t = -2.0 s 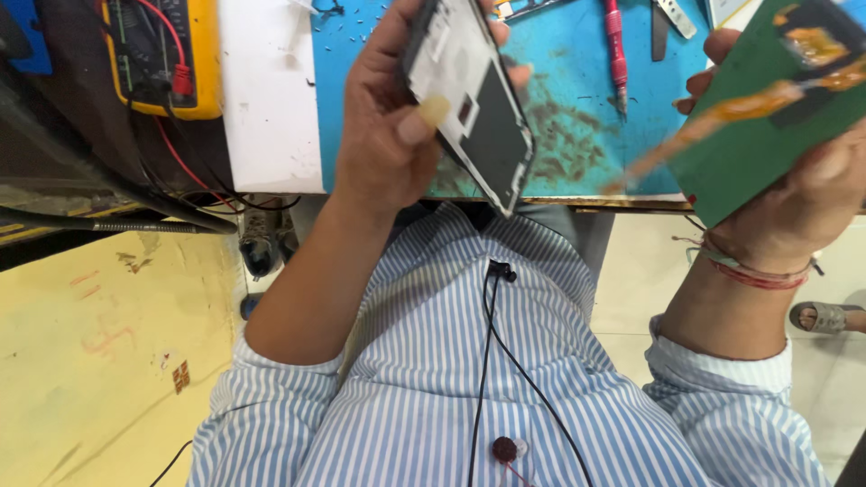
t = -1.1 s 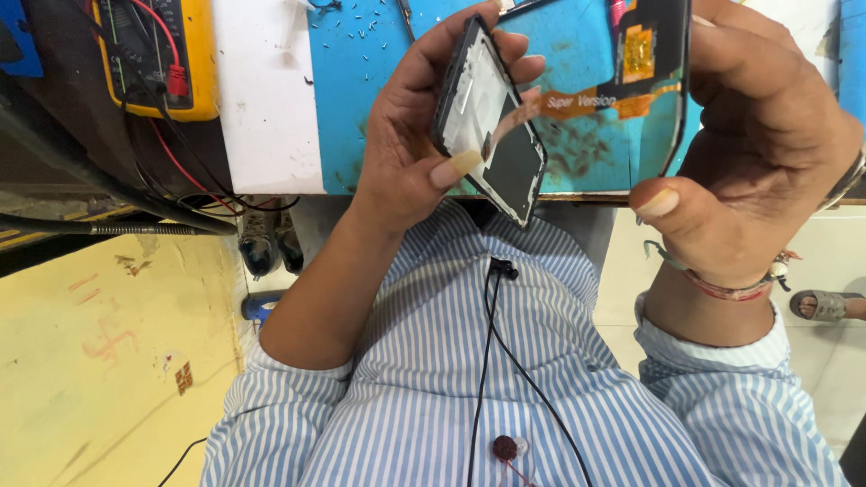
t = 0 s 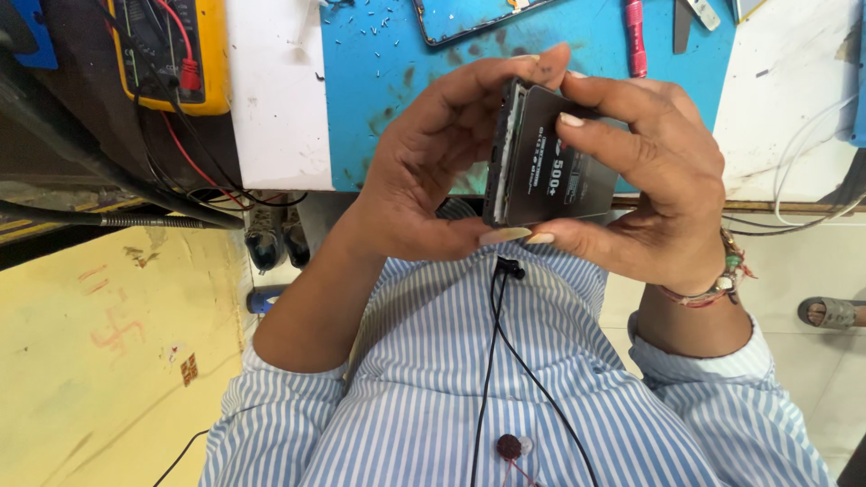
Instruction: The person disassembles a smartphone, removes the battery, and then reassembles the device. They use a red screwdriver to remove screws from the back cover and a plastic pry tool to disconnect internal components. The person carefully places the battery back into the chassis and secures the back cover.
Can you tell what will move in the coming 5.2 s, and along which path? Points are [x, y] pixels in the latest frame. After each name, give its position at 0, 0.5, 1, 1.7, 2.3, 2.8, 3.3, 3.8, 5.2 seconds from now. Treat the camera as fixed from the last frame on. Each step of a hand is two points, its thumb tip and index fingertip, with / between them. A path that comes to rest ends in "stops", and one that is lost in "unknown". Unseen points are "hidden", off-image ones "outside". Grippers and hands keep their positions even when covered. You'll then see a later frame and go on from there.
smartphone chassis with circuit board: [503, 156] [507, 158] [508, 157] [501, 158] [500, 161] [513, 127] [507, 101] [501, 106] [522, 109]
replacement display panel with flex cable: [558, 160] [552, 165] [550, 165] [544, 167] [540, 170] [544, 141] [506, 105] [500, 110] [522, 115]
left hand: [504, 235]/[503, 86] [496, 241]/[507, 100] [491, 238]/[508, 103] [496, 237]/[507, 104] [496, 240]/[510, 106] [548, 177]/[547, 74] [387, 83]/[423, 29] [365, 75]/[405, 9] [451, 117]/[454, 108]
right hand: [530, 241]/[568, 123] [522, 249]/[557, 129] [521, 248]/[558, 130] [518, 250]/[551, 129] [513, 252]/[541, 134] [501, 189]/[558, 113] [623, 152]/[682, 72] [583, 172]/[559, 169] [618, 118]/[631, 105]

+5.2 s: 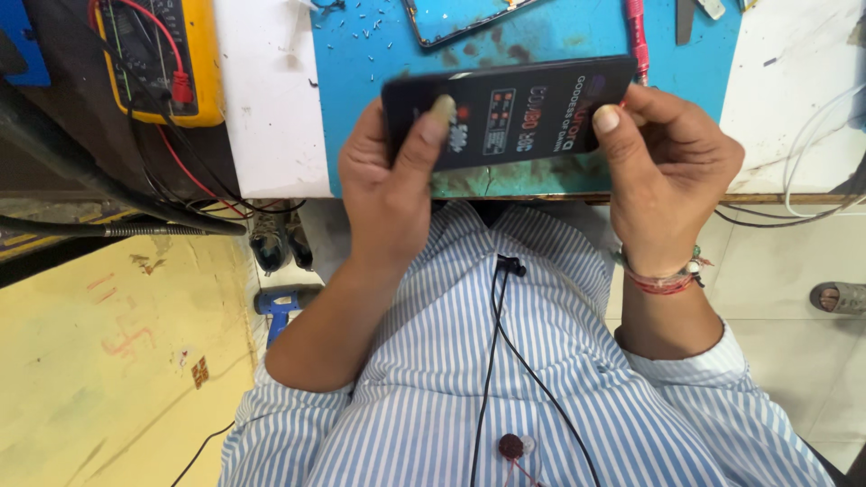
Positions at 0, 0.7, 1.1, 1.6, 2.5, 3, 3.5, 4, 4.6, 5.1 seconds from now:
smartphone chassis with circuit board: [507, 108] [517, 123] [521, 119] [527, 119] [551, 78] [524, 118] stops
replacement display panel with flex cable: [509, 114] [515, 127] [522, 125] [528, 126] [532, 137] [372, 168] [383, 185] [387, 182] [398, 190] [442, 149]
clear protective film: hidden hidden hidden hidden hidden hidden hidden [404, 173] [415, 151] hidden
left hand: [436, 119]/[440, 110] [501, 172]/[431, 95] [508, 178]/[488, 92] [511, 175]/[493, 102] [511, 182]/[499, 79] [451, 235]/[408, 109] [437, 230]/[410, 130] [395, 220]/[412, 128] [453, 226]/[418, 122] [491, 219]/[436, 79]
right hand: [608, 112]/[621, 98] [603, 100]/[633, 93] [597, 111]/[610, 108] [605, 115]/[614, 99] [673, 87]/[645, 114] [509, 190]/[488, 155] [468, 213]/[433, 166] [396, 233]/[408, 196] [482, 131]/[491, 130] unknown

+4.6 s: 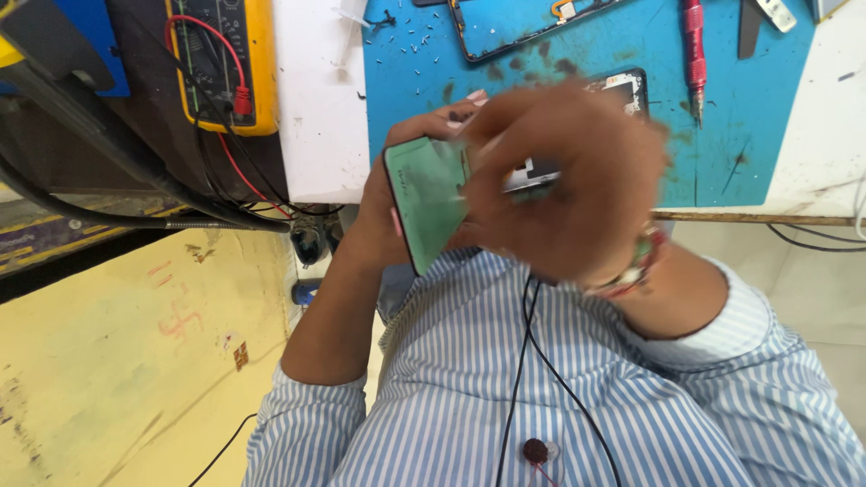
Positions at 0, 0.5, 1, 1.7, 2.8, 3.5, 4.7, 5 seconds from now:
smartphone chassis with circuit board: [616, 95] [616, 95] [533, 158] [524, 162] [538, 150] [533, 154] [552, 147] [561, 131]
replacement display panel with flex cable: [428, 200] [472, 162] [531, 162] [553, 166] [545, 151] [537, 156] [550, 163] hidden
left hand: [480, 238]/[450, 135] [518, 231]/[470, 95] [543, 213]/[498, 65] [530, 256]/[444, 83] [516, 192]/[455, 87] [498, 170]/[482, 107] [463, 171]/[454, 151] [471, 177]/[496, 171]

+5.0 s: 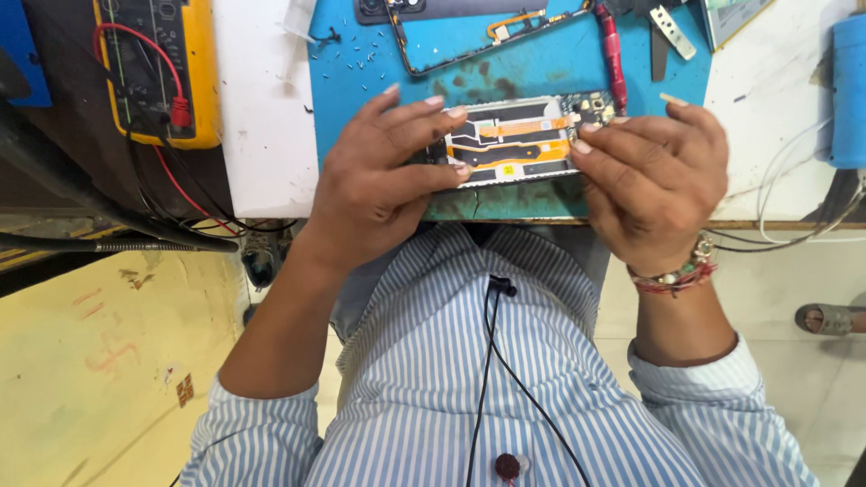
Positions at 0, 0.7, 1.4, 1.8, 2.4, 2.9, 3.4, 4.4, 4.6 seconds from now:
smartphone chassis with circuit board: [517, 138] [527, 163] [531, 174] [524, 176] [524, 177] [526, 174] [518, 169] [525, 164] [525, 162]
left hand: [433, 183]/[458, 177] [494, 185]/[517, 159] [507, 191]/[514, 158] [504, 193]/[513, 167] [505, 190]/[512, 163] [502, 189]/[512, 161] [495, 181]/[507, 162] [504, 185]/[508, 158] [505, 185]/[507, 153]
right hand: [583, 165]/[575, 152] [599, 156]/[604, 110] [560, 165]/[560, 139] [534, 154]/[552, 112] [523, 157]/[550, 110] [520, 157]/[550, 110] [523, 146]/[541, 100] [529, 147]/[557, 89] [529, 146]/[569, 76]

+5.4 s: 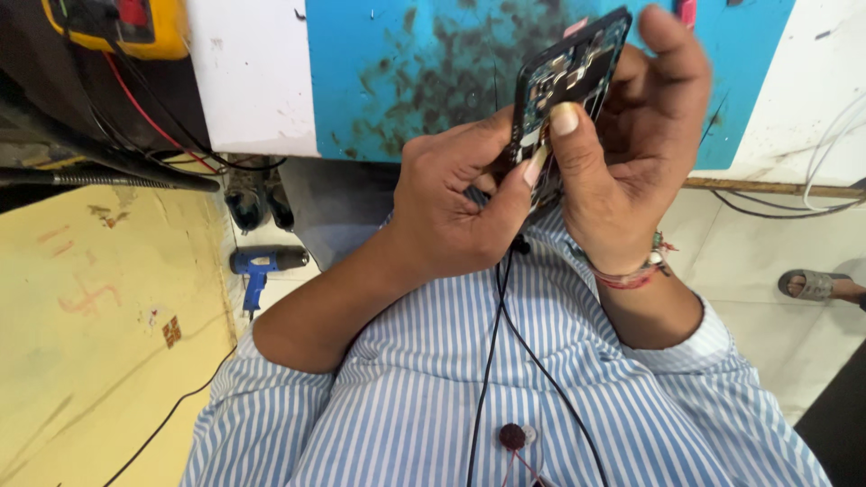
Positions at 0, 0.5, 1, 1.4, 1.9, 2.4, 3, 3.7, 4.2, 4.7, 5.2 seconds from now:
smartphone chassis with circuit board: [562, 108] [558, 120] [517, 111] [521, 112] [508, 106] [511, 97] [504, 102] [500, 122] [509, 130] [520, 136] [511, 123]
metal tweezers: outside outside outside outside outside outside outside outside outside [724, 2] [824, 19]
left hand: [528, 164]/[543, 110] [526, 156]/[548, 124] [492, 105]/[513, 103] [494, 107]/[515, 104] [486, 101]/[506, 100] [486, 101]/[504, 108] [479, 99]/[500, 89] [472, 105]/[491, 94] [479, 108]/[501, 94] [491, 113]/[516, 101] [481, 104]/[503, 96]
right hand: [564, 115]/[652, 27] [563, 95]/[631, 5] [509, 240]/[551, 168] [485, 260]/[516, 146] [493, 251]/[516, 132] [475, 236]/[498, 119] [471, 226]/[502, 111] [716, 42]/[728, 16] [793, 62]/[797, 28] [722, 46]/[766, 12] [767, 31]/[786, 4]

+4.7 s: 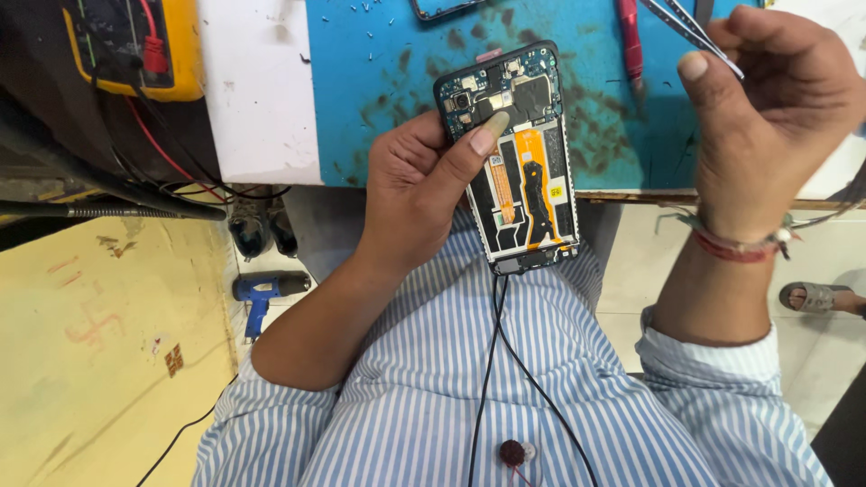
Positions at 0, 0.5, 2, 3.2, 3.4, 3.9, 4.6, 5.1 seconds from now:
smartphone chassis with circuit board: [511, 157] [503, 145] [504, 141] [501, 141] [514, 144] [518, 150] [531, 157] [534, 162]
metal tweezers: [690, 32] [785, 44] [589, 189] [731, 55] stops
left hand: [483, 137]/[506, 125] [474, 128]/[494, 121] [483, 134]/[500, 127] [476, 128]/[494, 128] [487, 135]/[505, 132] [492, 143]/[511, 140] [505, 156]/[523, 151] [506, 162]/[528, 152]
right hand: [699, 67]/[739, 35] [741, 52]/[757, 28] [577, 183]/[582, 183] [570, 195]/[609, 127] [513, 213]/[521, 163] [508, 204]/[516, 160] [518, 183]/[520, 161] [523, 168]/[522, 157]

